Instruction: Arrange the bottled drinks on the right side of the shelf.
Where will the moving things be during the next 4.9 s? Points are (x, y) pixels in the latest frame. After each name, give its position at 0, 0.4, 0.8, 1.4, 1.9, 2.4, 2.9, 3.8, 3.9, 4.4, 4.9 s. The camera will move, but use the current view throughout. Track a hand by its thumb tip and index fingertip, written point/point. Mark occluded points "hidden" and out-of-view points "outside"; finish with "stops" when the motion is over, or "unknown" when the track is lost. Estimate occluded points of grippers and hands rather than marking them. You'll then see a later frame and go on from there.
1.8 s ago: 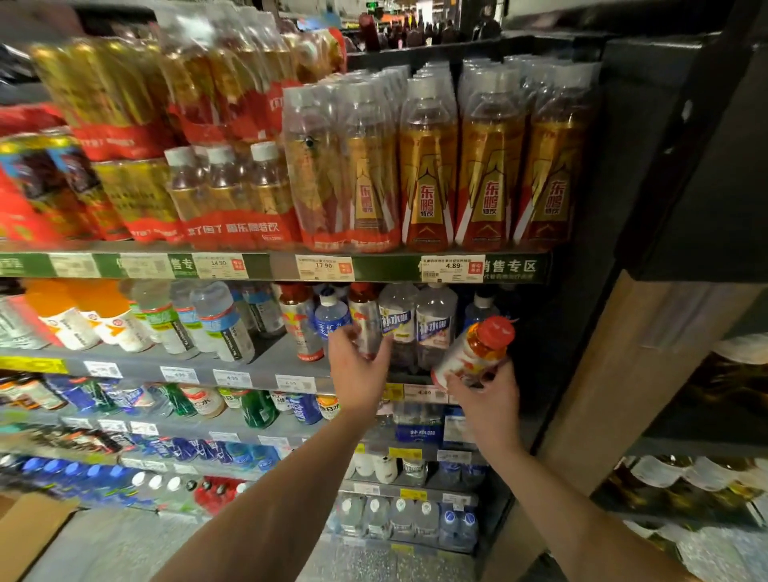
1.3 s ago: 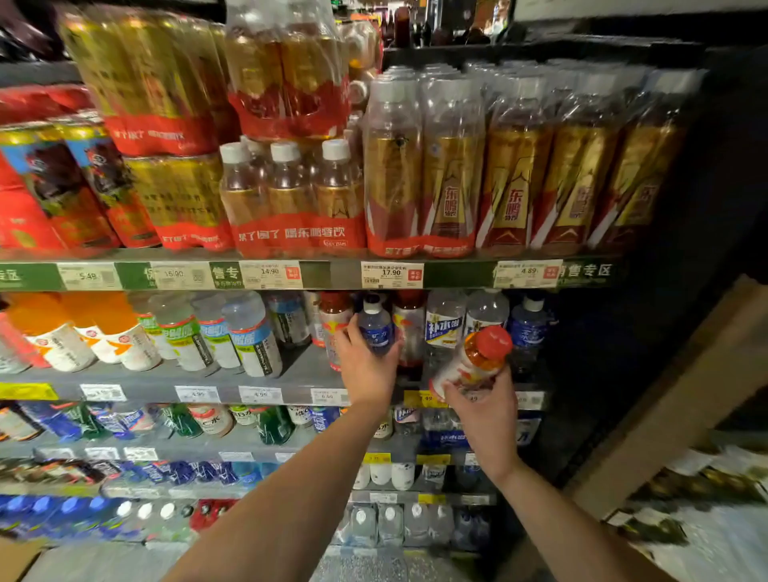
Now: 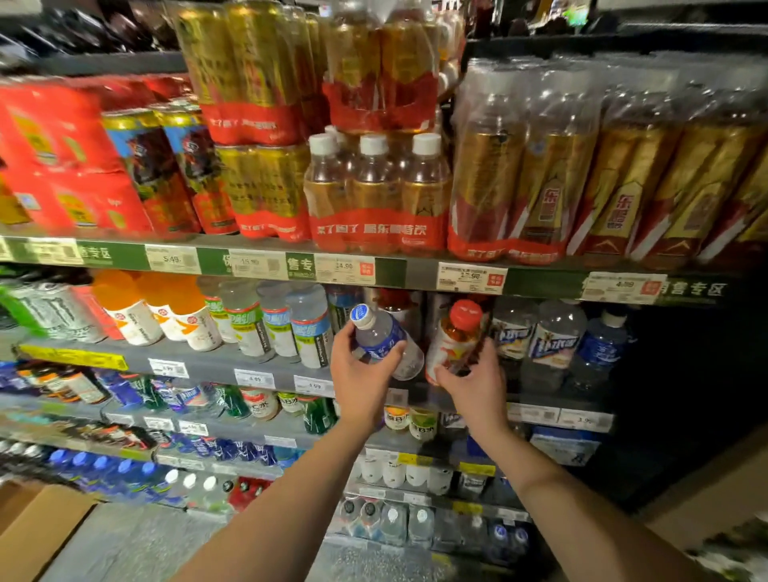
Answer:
silver Red Bull bottle with red cap: (455, 342) (426, 333) (413, 330) stops
blue-label Pocari Sweat bottle: (386, 341) (355, 344) (358, 343) (437, 358) (471, 359) (495, 361) (523, 372) (596, 355) (594, 352) (585, 351) (566, 350)
blue-label Pocari Sweat bottle: (599, 349) (599, 349) (599, 349) (599, 349) (599, 349) (596, 344) (623, 360) (643, 374) (639, 371) (630, 357) (605, 359)
left hand: (404, 341)/(362, 323) (371, 349)/(341, 324) (371, 352)/(342, 322) (453, 370)/(419, 331) (492, 373)/(450, 337) (518, 373)/(474, 337) (549, 385)/(510, 343) (628, 377)/(595, 330) (623, 377)/(591, 330) (609, 374)/(582, 330) (594, 370)/(559, 329)
right hand: (430, 368)/(469, 339) (409, 352)/(431, 329) (400, 347)/(423, 325) (521, 352)/(568, 351) (568, 348)/(609, 350) (573, 361)/(622, 342) (592, 373)/(638, 361) (624, 388)/(680, 376) (621, 386)/(675, 376) (618, 376)/(669, 359) (599, 380)/(642, 360)

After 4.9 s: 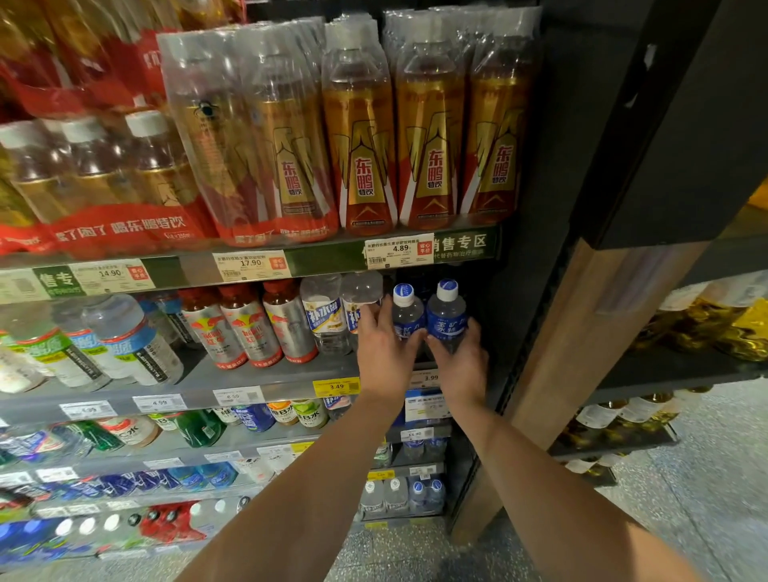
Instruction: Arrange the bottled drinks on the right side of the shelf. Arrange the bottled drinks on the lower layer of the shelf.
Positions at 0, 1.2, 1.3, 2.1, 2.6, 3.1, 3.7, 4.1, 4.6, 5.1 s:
yellow vitamin B water bottle with lime label: (311, 412) (311, 412) (311, 412) (311, 412) (311, 412) (308, 404) (310, 399) (307, 401) (297, 413) (148, 455)
left hand: (421, 331)/(389, 298) (396, 339)/(387, 342) (387, 341)/(376, 344) (250, 459)/(236, 440) (272, 450)/(253, 438) (266, 417)/(233, 406) (262, 413)/(238, 409) (263, 412)/(238, 407) (231, 445)/(211, 437) (99, 472)/(76, 468)
right hand: (430, 340)/(467, 313) (429, 338)/(453, 318) (416, 340)/(435, 321) (291, 439)/(313, 427) (295, 443)/(322, 427) (286, 416)/(326, 402) (285, 408)/(322, 404) (282, 410)/(318, 402) (263, 427)/(304, 412) (116, 483)/(138, 466)

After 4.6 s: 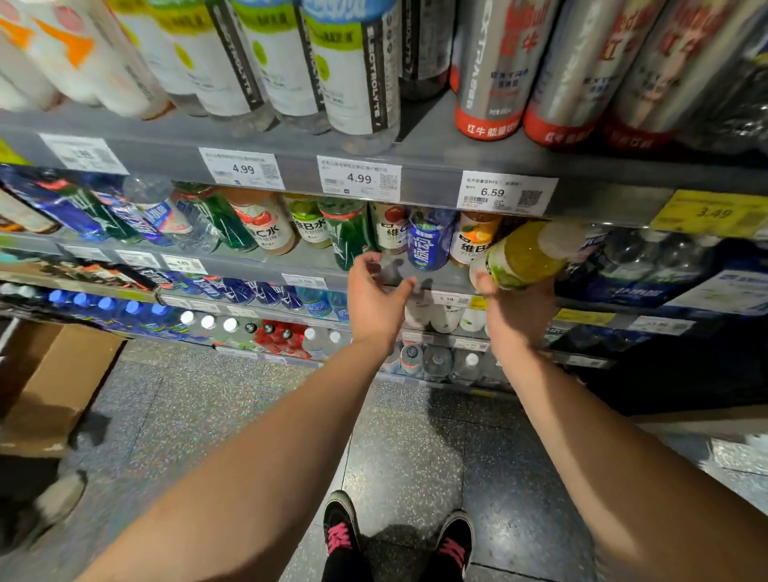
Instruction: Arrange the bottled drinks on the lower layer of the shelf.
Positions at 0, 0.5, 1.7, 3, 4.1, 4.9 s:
yellow vitamin B water bottle with lime label: (528, 254) (317, 265) (224, 257) (171, 213) stops
clear electrolyte drink bottle with white cap: (168, 216) (168, 216) (147, 210) (90, 248) (525, 289) (530, 248)
left hand: (412, 279)/(382, 262) (247, 272)/(216, 260) (165, 226)/(143, 211) (119, 277)/(101, 252) (474, 290)/(465, 264) (484, 253)/(446, 233)
right hand: (478, 262)/(529, 256) (273, 291)/(299, 275) (184, 276)/(226, 261) (154, 252)/(178, 244) (480, 308)/(520, 286) (498, 265)/(551, 247)

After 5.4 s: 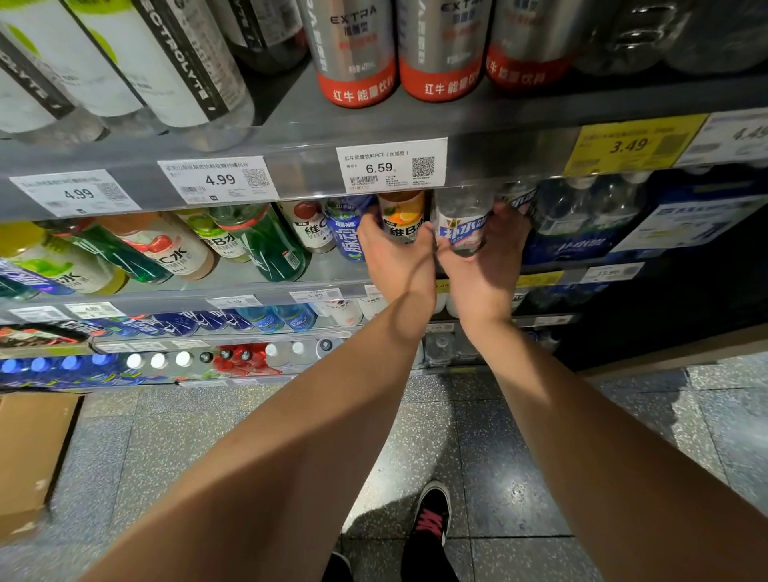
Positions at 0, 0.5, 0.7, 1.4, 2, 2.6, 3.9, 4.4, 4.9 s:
clear electrolyte drink bottle with white cap: (463, 218) (462, 218) (462, 219) (457, 221) (449, 229) stops
blue Mizone bottle with blue cap: (346, 224) (354, 218) (351, 217) (347, 225) (234, 292) outside outside outside outside
left hand: (425, 222)/(384, 219) (388, 226)/(352, 229) (382, 223)/(331, 223) (376, 244)/(331, 233) (268, 314)/(233, 305) outside outside outside outside
right hand: (438, 232)/(491, 205) (441, 238)/(492, 204) (440, 240)/(488, 208) (437, 246)/(486, 217) (290, 298)/(282, 285) outside outside outside outside

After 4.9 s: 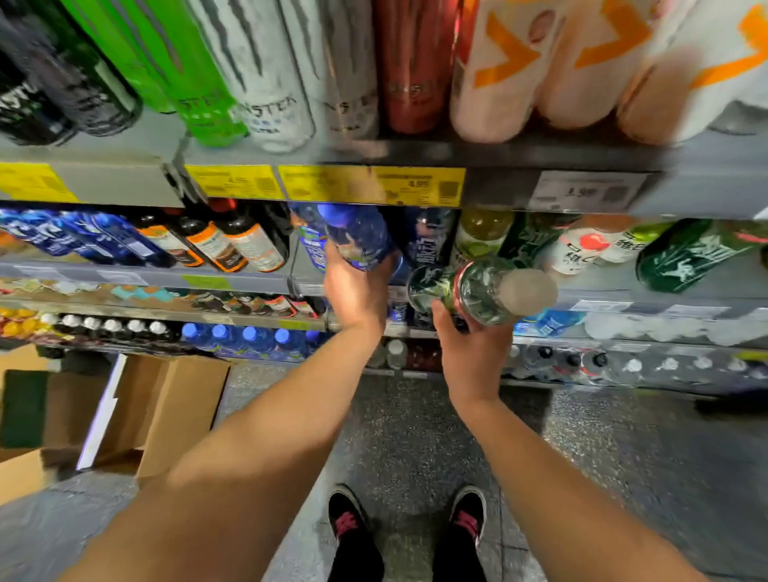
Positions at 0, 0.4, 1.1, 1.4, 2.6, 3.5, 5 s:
yellow vitamin B water bottle with lime label: (480, 238) (480, 238) (479, 245) (468, 238) (398, 273) (532, 279) outside
blue Mizone bottle with blue cap: (356, 234) (372, 230) (375, 239) stops
green Scream bottle with red band: (472, 292) (512, 285) (574, 307) (627, 314) (501, 246) (473, 236) (473, 236)
left hand: (397, 249)/(351, 237) (401, 239)/(351, 232) (503, 265)/(467, 243) (511, 243)/(459, 238) (433, 282)/(378, 268) (564, 316)/(519, 290) (737, 271)/(687, 247)
right hand: (432, 298)/(477, 272) (472, 305)/(524, 275) (536, 320)/(610, 296) (588, 326)/(665, 299) (469, 260)/(529, 240) (560, 312)/(562, 300) outside

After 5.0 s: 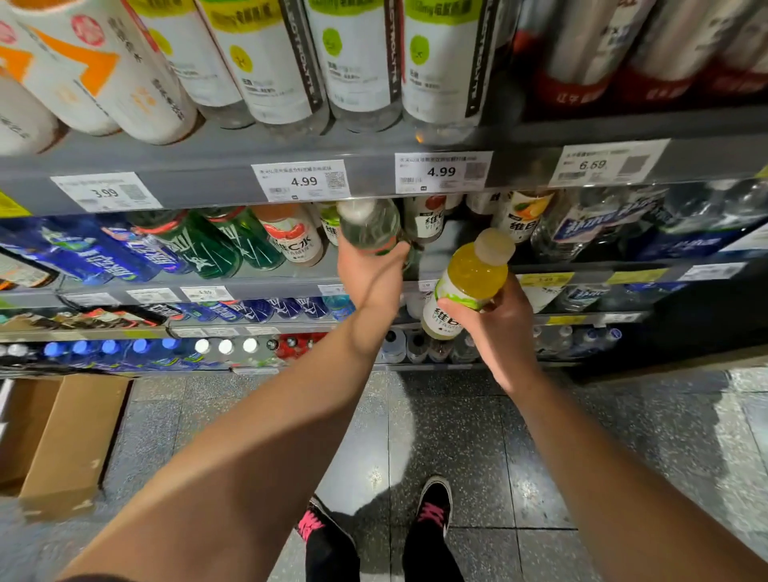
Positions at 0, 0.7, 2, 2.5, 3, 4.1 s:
yellow vitamin B water bottle with lime label: (466, 286) (390, 230) (380, 228) stops
green Scream bottle with red band: (373, 230) (263, 274) (208, 275) (215, 284) (240, 259) (275, 234)
peach-colored vitamin C water bottle: (290, 234) (290, 234) (291, 233) (299, 233) (360, 264) (442, 276)
left hand: (406, 245)/(368, 227) (291, 288)/(264, 268) (240, 279)/(217, 275) (236, 291)/(214, 280) (276, 266)/(224, 260) (333, 248)/(313, 250)
right hand: (440, 303)/(465, 276) (360, 250)/(395, 215) (258, 248)/(310, 213) (266, 250)/(308, 223) (304, 278)/(344, 266) (393, 291)/(430, 284)

